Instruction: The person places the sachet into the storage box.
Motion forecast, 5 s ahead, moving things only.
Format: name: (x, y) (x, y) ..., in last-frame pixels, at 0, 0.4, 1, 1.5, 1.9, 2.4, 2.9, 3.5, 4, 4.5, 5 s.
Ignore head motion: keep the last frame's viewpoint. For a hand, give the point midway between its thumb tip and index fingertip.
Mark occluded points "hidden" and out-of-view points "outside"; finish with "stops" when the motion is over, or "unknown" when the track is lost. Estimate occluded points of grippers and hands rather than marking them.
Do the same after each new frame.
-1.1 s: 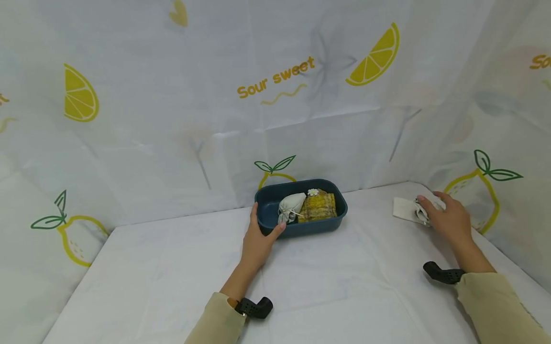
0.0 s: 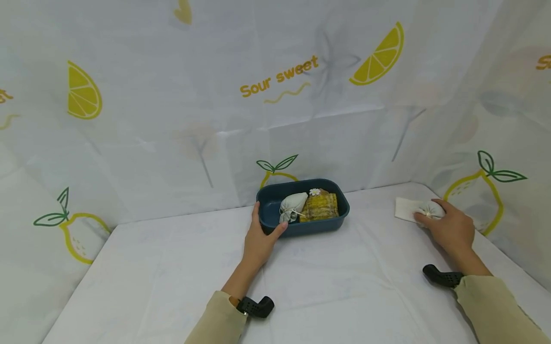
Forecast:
white drawstring sachet: (432, 209) (443, 204) (428, 187) (381, 179) (337, 181) (304, 205) (304, 207) (304, 212) stops
right hand: (435, 208) (447, 201) (427, 185) (378, 179) (335, 184) (306, 207) (303, 212) (304, 211) (365, 192) (417, 190) (430, 198)

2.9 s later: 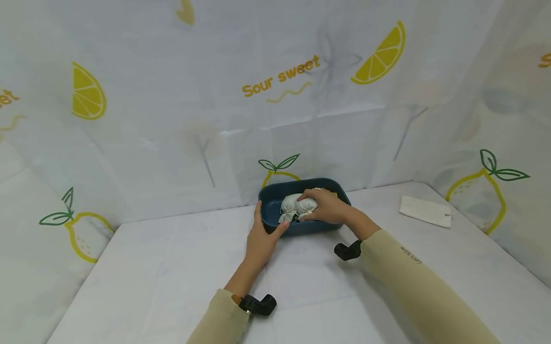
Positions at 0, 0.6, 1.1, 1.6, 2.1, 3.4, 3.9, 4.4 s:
flat white cloth pouch: (426, 211) (426, 211) (426, 211) (426, 211) (426, 211) (414, 209) (407, 204) (373, 187)
right hand: (305, 211) (306, 210) (367, 191) (419, 189) (432, 197) (414, 208) (405, 202) (371, 183)

